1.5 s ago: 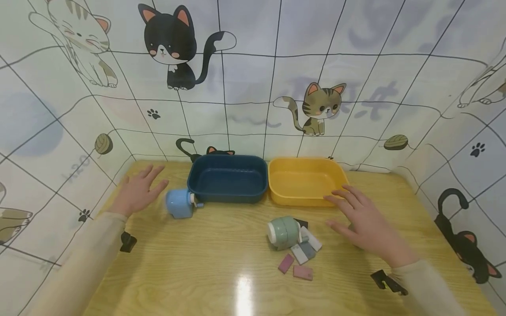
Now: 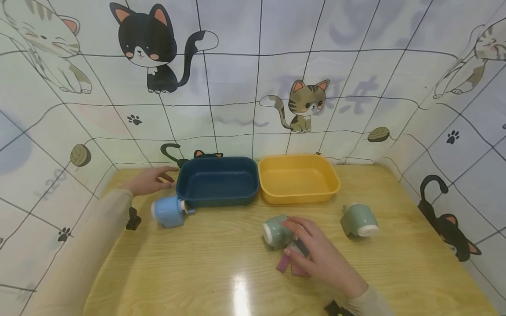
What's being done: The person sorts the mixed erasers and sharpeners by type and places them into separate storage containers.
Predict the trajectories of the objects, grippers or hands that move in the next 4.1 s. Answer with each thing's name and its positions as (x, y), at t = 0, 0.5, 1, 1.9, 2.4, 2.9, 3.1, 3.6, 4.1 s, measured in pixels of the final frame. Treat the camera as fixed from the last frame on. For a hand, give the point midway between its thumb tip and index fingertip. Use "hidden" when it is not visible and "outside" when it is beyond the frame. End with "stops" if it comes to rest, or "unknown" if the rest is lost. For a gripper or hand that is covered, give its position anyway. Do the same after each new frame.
right hand: (286, 238) (284, 228) (281, 226) (281, 225) (281, 225) (278, 230) (278, 230) (279, 232) (275, 228)

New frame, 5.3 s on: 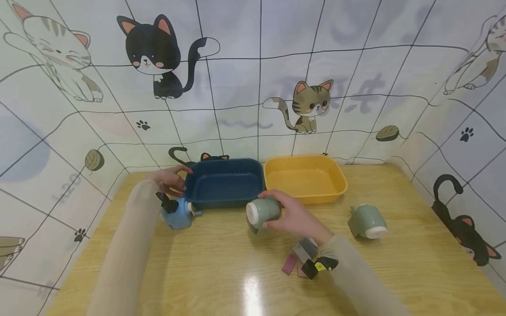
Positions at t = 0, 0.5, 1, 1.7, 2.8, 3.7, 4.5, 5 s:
green hand-crank pencil sharpener: (263, 213) (256, 205) (253, 197) (245, 188) (235, 177) (239, 175) (242, 171) (242, 170)
right hand: (264, 212) (257, 203) (253, 196) (244, 186) (234, 172) (238, 169) (244, 163) (247, 167)

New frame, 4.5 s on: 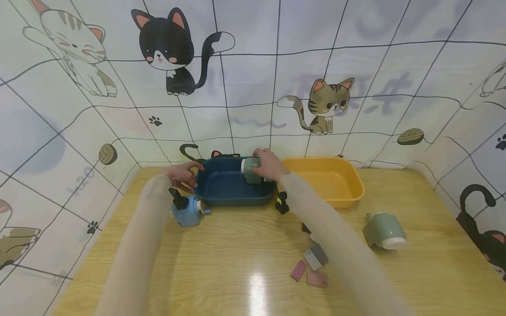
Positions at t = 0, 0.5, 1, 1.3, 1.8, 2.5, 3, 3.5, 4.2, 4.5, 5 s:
blue hand-crank pencil sharpener: (188, 212) (188, 212) (188, 212) (188, 212) (188, 212) (188, 212) (187, 212) (187, 213) (187, 214) (187, 220) (188, 230)
right hand: (256, 163) (259, 167) (259, 174) (256, 177) (243, 189) (209, 207) (197, 209) (196, 213) (191, 215) (190, 222) (194, 230)

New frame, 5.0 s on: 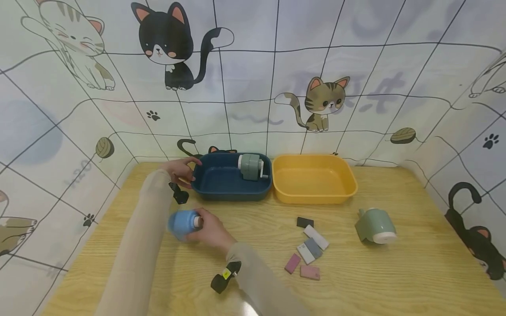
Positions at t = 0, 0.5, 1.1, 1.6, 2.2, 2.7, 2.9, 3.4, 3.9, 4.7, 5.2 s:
blue hand-crank pencil sharpener: (184, 225) (191, 232) (201, 233) (215, 228) (223, 223) (228, 223) (231, 223) (235, 222) (240, 218) (245, 215) (245, 214)
right hand: (190, 224) (199, 229) (209, 231) (222, 226) (232, 219) (237, 219) (239, 220) (243, 219) (248, 216) (254, 212) (254, 210)

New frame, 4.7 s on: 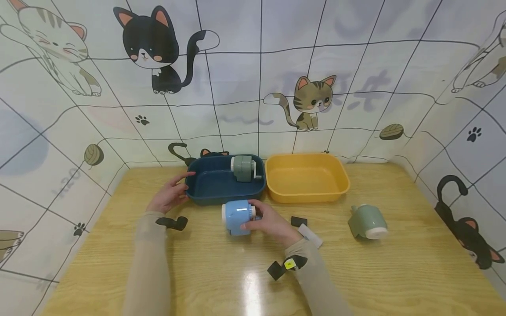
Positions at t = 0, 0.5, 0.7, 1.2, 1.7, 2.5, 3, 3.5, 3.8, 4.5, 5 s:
blue hand-crank pencil sharpener: (239, 217) (238, 215) (239, 213) (238, 206) (238, 193) (239, 185) (237, 180) (239, 177) (239, 178) (237, 182) (238, 182)
right hand: (247, 213) (247, 211) (248, 209) (246, 203) (247, 192) (246, 184) (245, 178) (246, 174) (245, 174) (244, 181) (243, 182)

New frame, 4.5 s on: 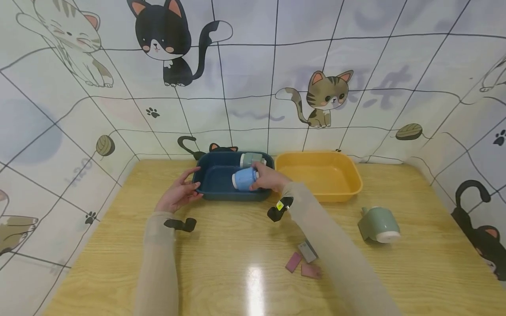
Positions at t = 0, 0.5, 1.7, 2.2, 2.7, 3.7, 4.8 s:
right hand: (252, 178) (252, 179) (265, 174) (271, 179) (283, 193) (357, 214) (386, 220)

